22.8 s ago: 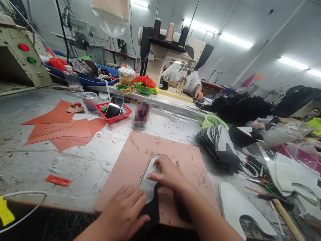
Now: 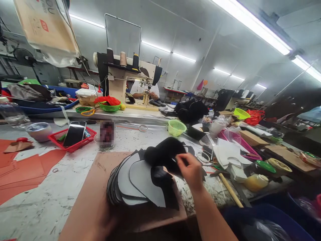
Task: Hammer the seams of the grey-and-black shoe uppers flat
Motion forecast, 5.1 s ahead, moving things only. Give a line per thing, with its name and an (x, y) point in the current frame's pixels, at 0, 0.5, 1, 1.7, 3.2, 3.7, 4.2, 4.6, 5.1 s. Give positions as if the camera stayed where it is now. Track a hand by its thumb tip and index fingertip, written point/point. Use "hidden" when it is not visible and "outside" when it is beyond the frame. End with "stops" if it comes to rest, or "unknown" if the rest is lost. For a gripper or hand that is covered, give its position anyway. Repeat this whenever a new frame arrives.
stack of grey-and-black shoe uppers: hidden (135, 181) (135, 181) (142, 180) (141, 184) (144, 183) (135, 181) (132, 186) (142, 183)
grey-and-black shoe upper: (166, 153) (185, 156) (185, 156) (185, 156) hidden hidden hidden hidden hidden
grey-and-black shoe upper: (146, 179) (153, 170) (152, 167) (209, 134) hidden hidden hidden hidden hidden
grey-and-black shoe upper: hidden hidden hidden hidden (156, 178) (195, 139) (190, 159) (190, 159) hidden
grey-and-black shoe upper: hidden hidden hidden hidden hidden hidden (137, 169) (136, 171) (191, 132)
right hand: (180, 156)/(177, 157) (156, 190)/(155, 174) (162, 185)/(154, 183) (205, 144)/(200, 138) (205, 162)/(199, 152) (207, 151)/(203, 142) (150, 186)/(143, 171) (151, 180)/(138, 173) (200, 139)/(199, 135)

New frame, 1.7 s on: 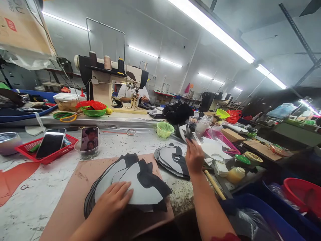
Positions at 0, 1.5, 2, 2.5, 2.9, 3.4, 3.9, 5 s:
stack of grey-and-black shoe uppers: (126, 187) (125, 192) (127, 190) (119, 189) (115, 195) (126, 191) (121, 188) (125, 190)
grey-and-black shoe upper: hidden (142, 184) (179, 141) (175, 161) (175, 161) hidden hidden hidden
grey-and-black shoe upper: hidden hidden hidden (122, 177) (119, 179) (172, 134) (172, 159) hidden
left hand: (122, 194)/(132, 192) (117, 181)/(122, 188) (116, 185)/(121, 174) (117, 196)/(117, 196) (97, 194)/(102, 183) (100, 213)/(104, 207) (104, 210)/(107, 201) (109, 205)/(111, 195)
right hand: (188, 145)/(184, 140) (187, 162)/(181, 153) (189, 152)/(185, 143) (136, 192)/(128, 178) (136, 187)/(121, 181) (181, 141)/(181, 136) (130, 205)/(121, 187) (183, 148)/(181, 139)

